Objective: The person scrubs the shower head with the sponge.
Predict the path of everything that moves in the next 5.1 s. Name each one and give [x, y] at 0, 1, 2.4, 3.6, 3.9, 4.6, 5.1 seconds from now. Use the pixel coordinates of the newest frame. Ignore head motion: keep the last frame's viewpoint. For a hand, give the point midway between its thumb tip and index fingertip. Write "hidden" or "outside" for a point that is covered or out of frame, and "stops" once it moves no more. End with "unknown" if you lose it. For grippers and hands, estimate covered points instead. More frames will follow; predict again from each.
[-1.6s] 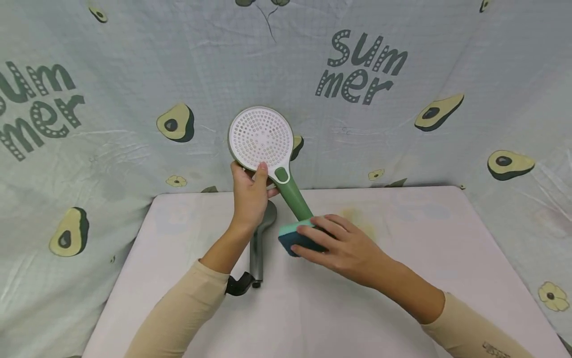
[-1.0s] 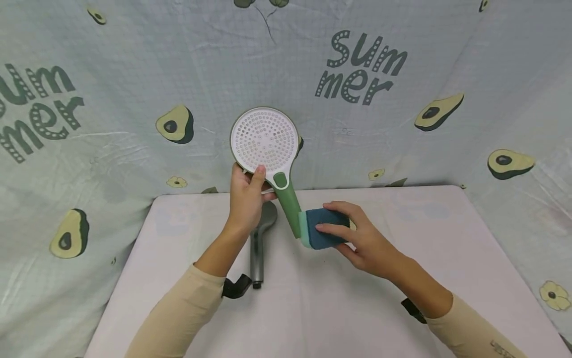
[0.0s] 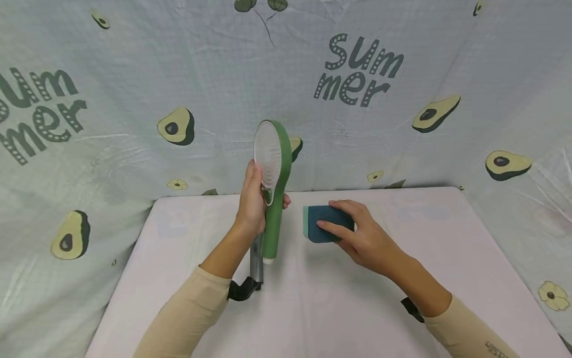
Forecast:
green shower head: [277, 179] [284, 189] [283, 189] [283, 188] [278, 185] stops
blue and mint sponge: [327, 224] [323, 213] [302, 232] [306, 179] [312, 224] [304, 190] [307, 248]
left hand: [260, 158] [272, 171] [276, 178] [266, 172] [257, 166] [266, 173] [262, 171]
right hand: [324, 233] [319, 222] [300, 240] [303, 189] [311, 229] [297, 205] [308, 257]

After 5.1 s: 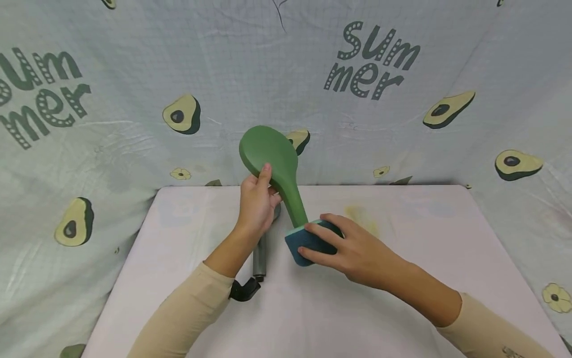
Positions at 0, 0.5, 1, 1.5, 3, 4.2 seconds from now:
green shower head: [282, 176] [286, 173] [289, 172] [305, 178] [331, 211] [341, 225]
blue and mint sponge: [312, 243] [305, 248] [328, 242] [299, 253] [370, 232] [374, 235]
left hand: [268, 162] [268, 160] [263, 159] [269, 163] [306, 198] [308, 206]
right hand: [312, 252] [303, 260] [330, 249] [299, 263] [366, 239] [369, 242]

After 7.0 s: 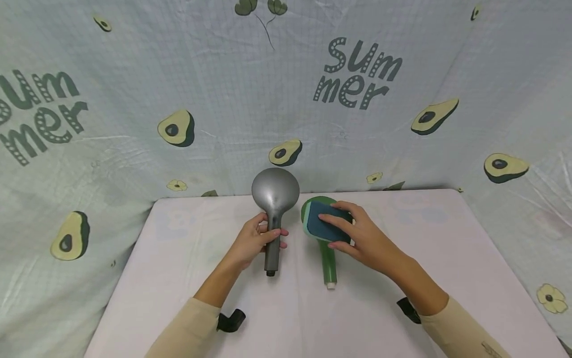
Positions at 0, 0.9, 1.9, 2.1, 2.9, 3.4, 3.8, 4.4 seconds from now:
gray shower head: [274, 212] [302, 217] [308, 177] [302, 209] [311, 175] [299, 204] [295, 203] [291, 199]
blue and mint sponge: [327, 222] [311, 196] [301, 204] [314, 171] [307, 201] [321, 177] [318, 183] [318, 187]
left hand: [277, 224] [304, 226] [300, 222] [302, 222] [299, 226] [299, 220] [296, 216] [294, 211]
right hand: [321, 234] [304, 207] [296, 214] [307, 182] [301, 210] [314, 187] [311, 192] [312, 196]

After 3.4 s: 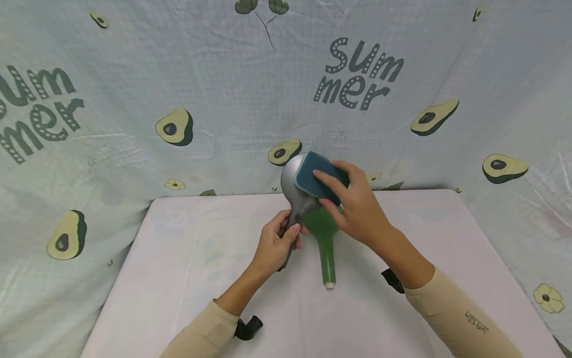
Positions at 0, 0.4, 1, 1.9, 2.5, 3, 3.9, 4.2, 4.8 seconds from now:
gray shower head: [298, 205] [294, 204] [291, 200] [297, 173] [306, 215] [305, 183] [307, 187] [304, 213] [303, 185]
blue and mint sponge: [321, 178] [317, 185] [317, 188] [304, 205] [329, 159] [297, 208] [299, 212] [312, 177] [297, 211]
right hand: [313, 188] [311, 194] [311, 198] [302, 210] [321, 170] [293, 216] [295, 220] [305, 190] [293, 218]

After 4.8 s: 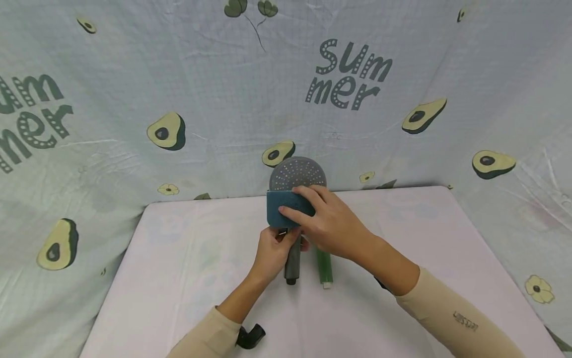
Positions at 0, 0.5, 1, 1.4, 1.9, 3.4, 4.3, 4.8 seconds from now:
gray shower head: [297, 185] [299, 213] [296, 210] [292, 207] [290, 206] [301, 214] stops
blue and mint sponge: [290, 210] [310, 162] [319, 178] [314, 185] [321, 178] [333, 170] [331, 171] [343, 170]
right hand: [286, 218] [304, 175] [313, 189] [307, 197] [313, 193] [332, 173] [327, 180] [339, 178]

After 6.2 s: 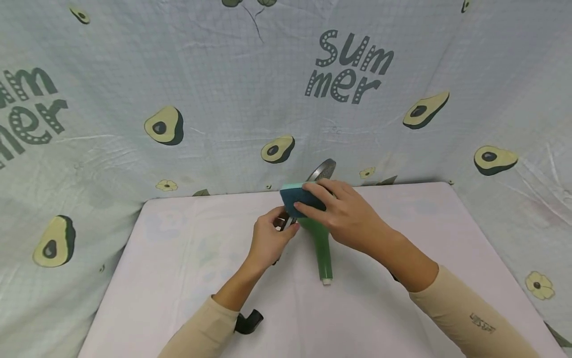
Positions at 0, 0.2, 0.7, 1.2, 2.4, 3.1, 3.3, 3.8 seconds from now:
gray shower head: [317, 177] [316, 175] [287, 195] [288, 196] [295, 194] [292, 194] [290, 194] [287, 193]
blue and mint sponge: [304, 201] [306, 201] [340, 188] [344, 192] [321, 209] [319, 202] [320, 199] [314, 254]
left hand: [294, 216] [292, 214] [281, 197] [277, 188] [286, 184] [282, 182] stops
right hand: [305, 209] [305, 212] [333, 200] [339, 203] [314, 219] [313, 213] [312, 211] [311, 259]

